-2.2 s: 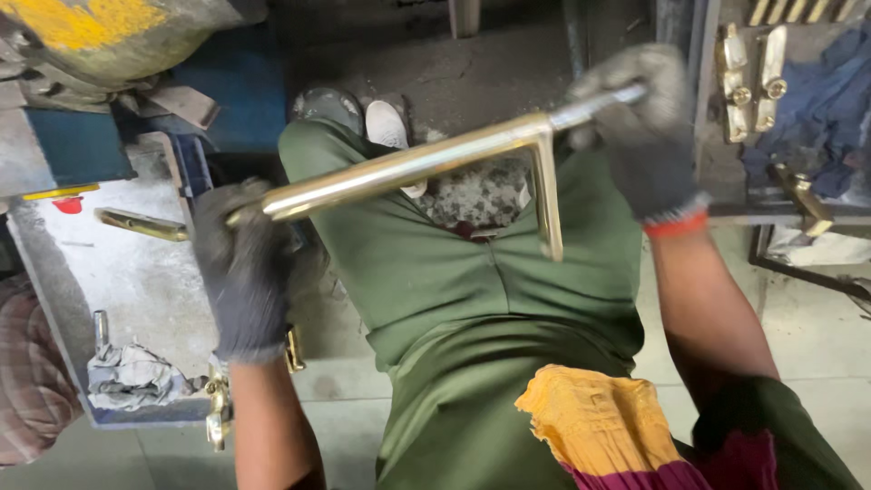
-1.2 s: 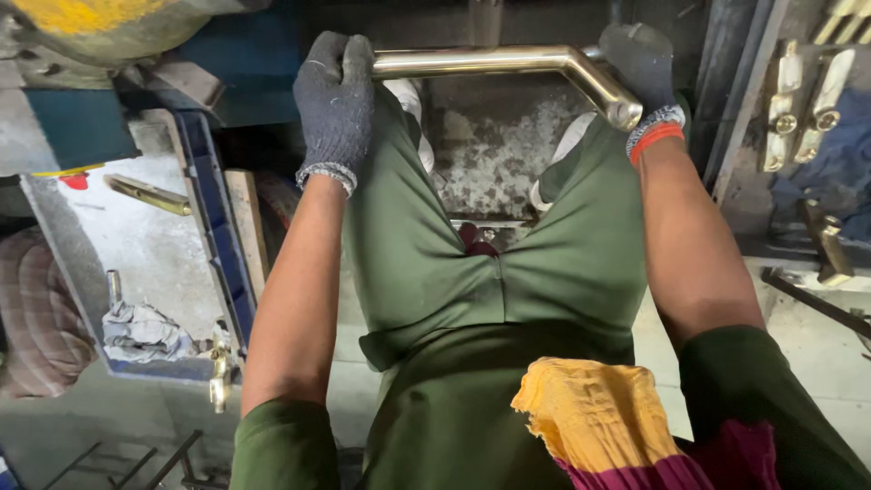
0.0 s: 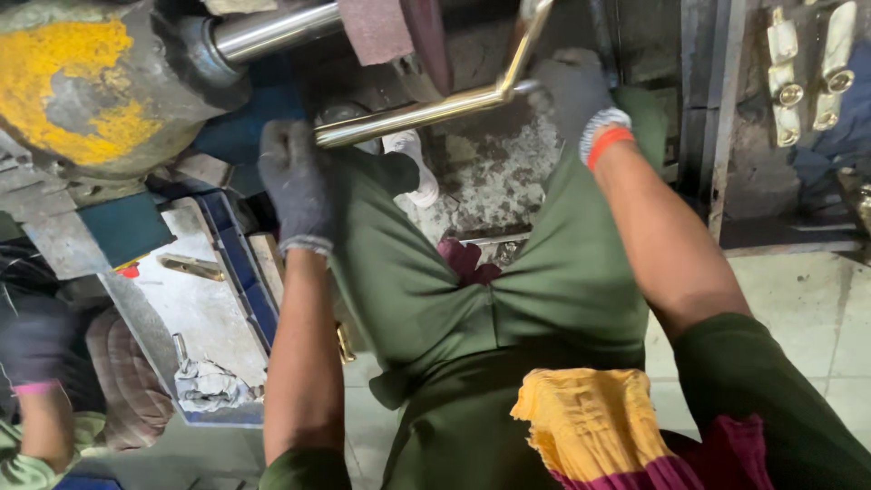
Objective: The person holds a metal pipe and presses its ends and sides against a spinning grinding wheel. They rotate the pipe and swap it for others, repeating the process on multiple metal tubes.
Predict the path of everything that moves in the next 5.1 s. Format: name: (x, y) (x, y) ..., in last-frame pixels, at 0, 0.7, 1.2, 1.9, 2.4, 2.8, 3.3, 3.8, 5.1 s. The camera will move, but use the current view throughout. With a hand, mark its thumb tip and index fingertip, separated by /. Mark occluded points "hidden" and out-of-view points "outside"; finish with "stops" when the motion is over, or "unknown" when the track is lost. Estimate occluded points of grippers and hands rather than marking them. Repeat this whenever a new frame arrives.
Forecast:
L-shaped brass pipe: (429, 113) (431, 114) (418, 118) (412, 117) (400, 115) (400, 111) (395, 118) (386, 125) (379, 119)
short steel pin: (527, 87) (529, 94) (516, 95) (514, 97) (503, 92) (503, 86) (498, 89) (490, 93) (486, 81)
left hand: (304, 123)/(311, 140) (304, 116)/(310, 136) (301, 132)/(301, 134) (285, 117)/(296, 134) (281, 134)/(281, 141) (281, 118)/(291, 135) (273, 123)/(286, 136) (281, 155)/(284, 148) (258, 136)/(265, 152)
right hand: (544, 59)/(546, 62) (530, 64)/(543, 80) (524, 71)/(534, 87) (523, 68)/(537, 82) (510, 68)/(519, 82) (510, 63)/(522, 76) (500, 64)/(512, 81) (494, 67)/(505, 79) (494, 52)/(510, 70)

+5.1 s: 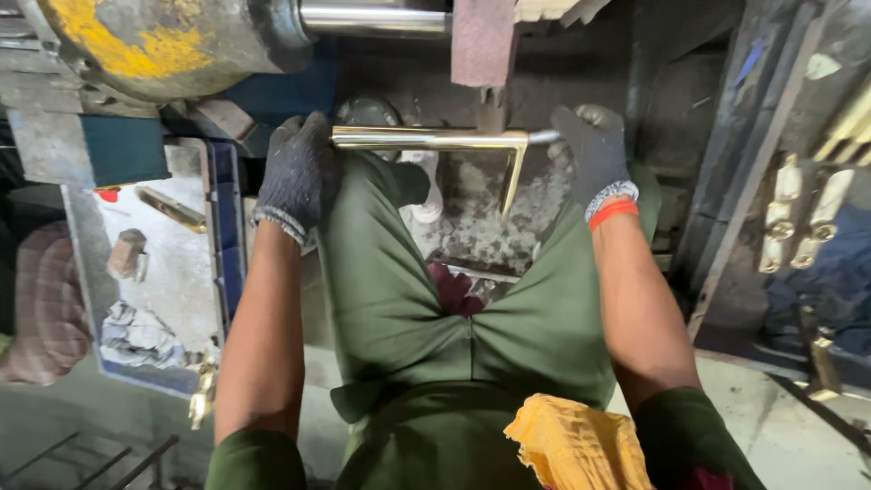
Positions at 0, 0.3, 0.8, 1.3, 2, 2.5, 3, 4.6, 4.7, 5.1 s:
L-shaped brass pipe: (442, 139) (474, 155) (394, 279) (423, 265) (482, 272) (455, 294) (485, 366) (573, 261) (553, 281) (551, 299)
short steel pin: (546, 136) (579, 153) (555, 406) (547, 428) (583, 406) (640, 409) (737, 421) (623, 450) (622, 452) (611, 456)
left hand: (324, 119)/(326, 135) (355, 127)/(363, 147) (244, 145)/(265, 157) (273, 95)/(294, 107) (282, 91)/(305, 102) (245, 169)/(277, 174) (313, 354)/(313, 364) unknown
right hand: (561, 114)/(571, 134) (597, 131)/(599, 145) (562, 448)/(558, 394) (546, 476)/(550, 403) (580, 412)/(578, 426) (648, 432)/(632, 403) (716, 447)/(717, 413) (587, 430)/(625, 406) (587, 431)/(621, 406) (585, 434)/(615, 410)

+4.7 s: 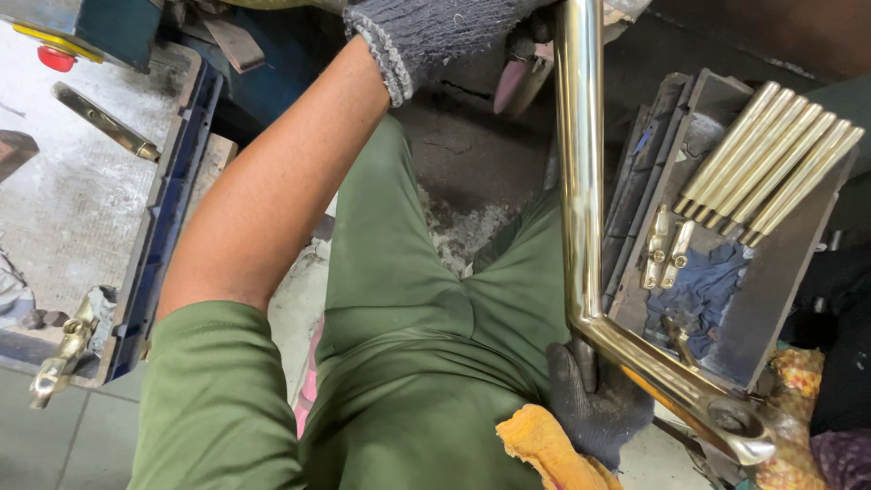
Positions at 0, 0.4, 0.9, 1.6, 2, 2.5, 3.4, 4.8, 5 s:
L-shaped brass pipe: (582, 204) (590, 210) (593, 216) (546, 235) (446, 265) outside outside outside hidden
short steel pin: (585, 367) (579, 369) (591, 371) (583, 308) (580, 280) (506, 127) (532, 166) (541, 192) (592, 263)
left hand: (538, 6)/(552, 3) (566, 15)/(596, 6) (553, 28)/(606, 3) (471, 54)/(462, 69) (266, 259)/(222, 268) outside outside (464, 167)/(476, 158) (474, 175)/(475, 181)
right hand: (558, 351)/(591, 331) (559, 351)/(588, 331) (561, 356)/(588, 335) (593, 359)/(610, 336) (578, 286)/(567, 277) (524, 132)/(503, 135) (544, 170)/(530, 172) (525, 218)/(531, 199) (575, 287)/(569, 274)

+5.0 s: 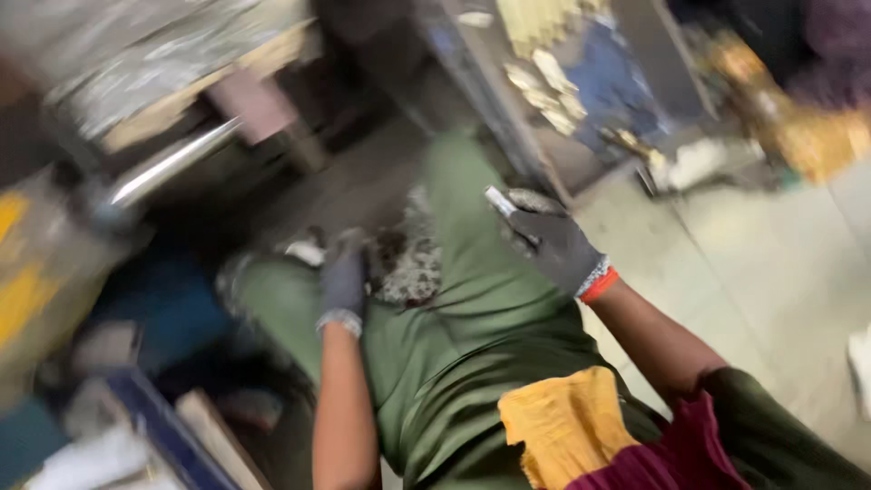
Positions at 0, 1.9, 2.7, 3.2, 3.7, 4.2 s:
short steel pin: (502, 204) (605, 117) stops
left hand: (371, 243)/(378, 242) (427, 211)/(431, 215) (436, 195)/(440, 202) (436, 201)/(440, 208) (445, 205)/(444, 216) (459, 194)/(447, 201)
right hand: (516, 231)/(502, 225) (525, 133)/(499, 102) (549, 66)/(548, 61) (595, 127)/(601, 133) (594, 95)/(605, 78) outside

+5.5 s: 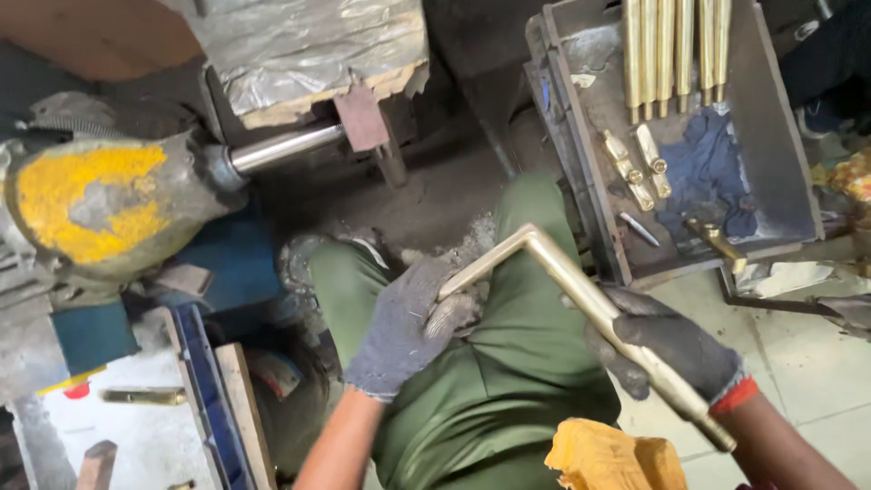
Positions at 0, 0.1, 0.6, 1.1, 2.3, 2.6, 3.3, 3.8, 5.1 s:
L-shaped brass pipe: (592, 302) (591, 320) (540, 212) (469, 127) (448, 159) (451, 138) (589, 275) (532, 173) (469, 149)
left hand: (462, 301)/(451, 265) (441, 314)/(433, 285) (372, 260)/(387, 268) (362, 191)/(377, 208) (366, 197)/(376, 198) (385, 192)/(393, 200) (386, 280)/(396, 271) (390, 208)/(405, 217) (390, 183)/(405, 194)
right hand: (618, 324)/(567, 304) (606, 327)/(555, 311) (472, 254)/(458, 236) (435, 183)/(437, 174) (446, 148)/(449, 160) (446, 150)/(447, 158) (499, 288)/(493, 265) (480, 204)/(476, 183) (472, 167)/(489, 160)

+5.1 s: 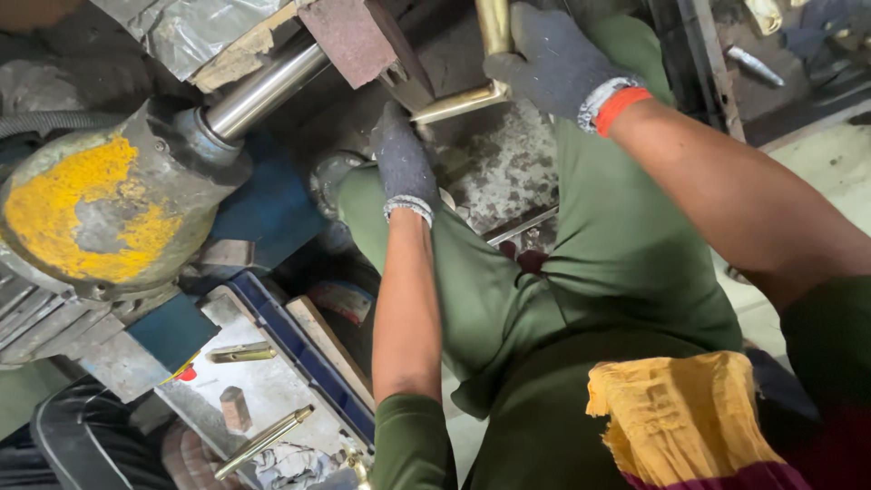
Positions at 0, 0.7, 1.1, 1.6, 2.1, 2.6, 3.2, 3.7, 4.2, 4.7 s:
L-shaped brass pipe: (493, 20) (503, 20) (514, 13) (532, 59) (554, 114) (635, 245) (534, 27) (537, 37) (581, 162) (650, 208)
left hand: (396, 106)/(418, 113) (404, 109)/(428, 119) (413, 104)/(431, 109) (421, 107)/(425, 114) (407, 211)/(431, 212) (413, 273)/(419, 240) (395, 117)/(409, 109) (396, 111)/(417, 116) (413, 176)/(411, 143) (486, 366)/(450, 306)
right hand: (496, 61)/(518, 43) (496, 47)/(512, 54) (504, 33)/(520, 41) (485, 44)/(493, 38) (536, 201)/(530, 185) (572, 250)/(566, 221) (498, 62)/(510, 47) (526, 104)/(496, 67) (579, 148)/(575, 136) (526, 203)/(520, 166)

